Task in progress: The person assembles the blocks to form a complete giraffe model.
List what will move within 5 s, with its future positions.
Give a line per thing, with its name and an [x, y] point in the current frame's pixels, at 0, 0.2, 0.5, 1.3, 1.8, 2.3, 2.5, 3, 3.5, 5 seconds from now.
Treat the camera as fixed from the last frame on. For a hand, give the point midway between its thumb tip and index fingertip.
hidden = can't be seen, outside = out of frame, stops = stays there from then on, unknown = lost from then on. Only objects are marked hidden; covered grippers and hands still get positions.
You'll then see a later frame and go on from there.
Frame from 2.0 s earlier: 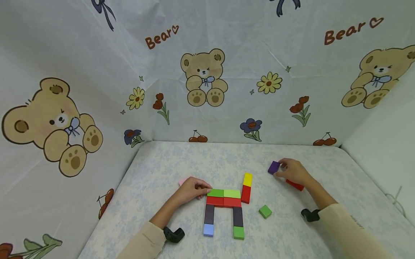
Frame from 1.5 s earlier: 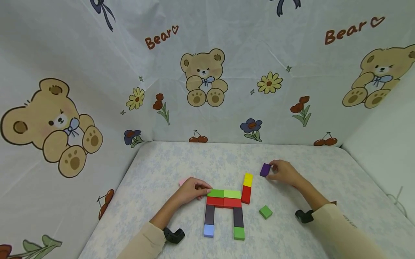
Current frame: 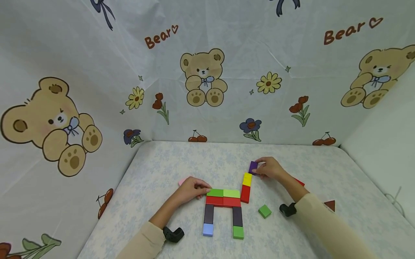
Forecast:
red rectangular block: [298, 182] [298, 182] [298, 182] [298, 182] [298, 182] [298, 182] [298, 182] [298, 182] [294, 183] [277, 171]
right hand: [257, 167] [256, 167] [255, 166] [253, 167] [255, 166] [275, 165] [283, 166] [296, 175] [296, 181] [282, 174]

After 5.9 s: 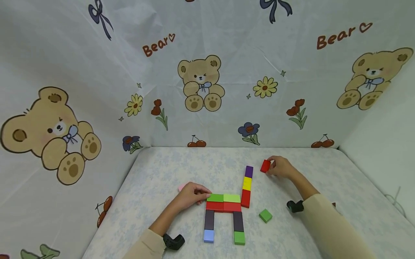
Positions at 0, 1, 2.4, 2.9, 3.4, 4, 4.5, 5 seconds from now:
red rectangular block: [265, 166] [261, 163] [250, 161] stops
right hand: [271, 168] [267, 163] [256, 160] [259, 157] [262, 162] [262, 202] [265, 214] [266, 220]

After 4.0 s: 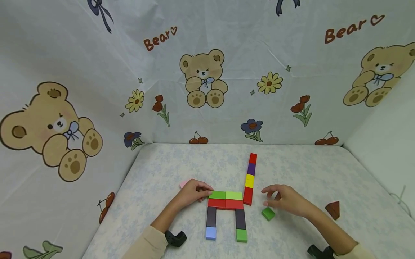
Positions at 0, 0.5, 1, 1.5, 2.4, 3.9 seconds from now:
green square block: [268, 214] [268, 213] [268, 216] [268, 216] [264, 180] [261, 149]
right hand: [265, 200] [268, 213] [269, 219] [271, 219] [268, 183] [265, 151]

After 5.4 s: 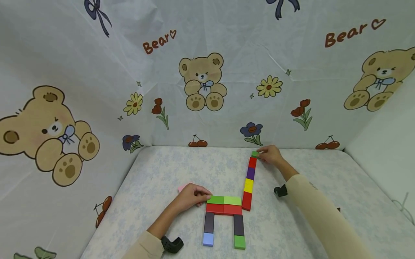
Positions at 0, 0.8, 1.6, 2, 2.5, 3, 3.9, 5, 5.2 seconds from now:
brown trapezoid block: [338, 209] [338, 209] [338, 209] [338, 209] [338, 209] [338, 209] [331, 218] [324, 206] [322, 205]
right hand: [261, 154] [260, 155] [273, 155] [287, 164] [309, 182] [336, 207] [336, 217] [326, 205] [324, 206]

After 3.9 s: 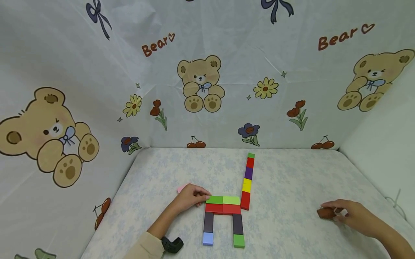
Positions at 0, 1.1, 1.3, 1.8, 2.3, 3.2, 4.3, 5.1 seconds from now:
brown trapezoid block: [326, 213] [320, 203] [318, 201] [295, 183] [277, 170] [266, 164] [261, 158] [261, 157]
right hand: [331, 214] [321, 203] [320, 204] [298, 186] [280, 173] [272, 165] [266, 158] [266, 158]

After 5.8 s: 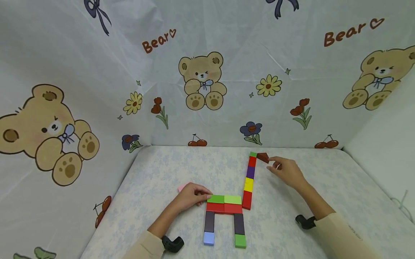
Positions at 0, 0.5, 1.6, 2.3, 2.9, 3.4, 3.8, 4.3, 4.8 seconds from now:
pink rectangular block: [181, 188] [181, 188] [181, 188] [181, 188] [181, 188] [181, 188] [188, 188] [193, 193] [197, 198]
left hand: [214, 198] [214, 198] [214, 197] [214, 197] [199, 185] [187, 183] [191, 188] [196, 194] [201, 200]
right hand: [272, 165] [263, 186] [250, 204] stops

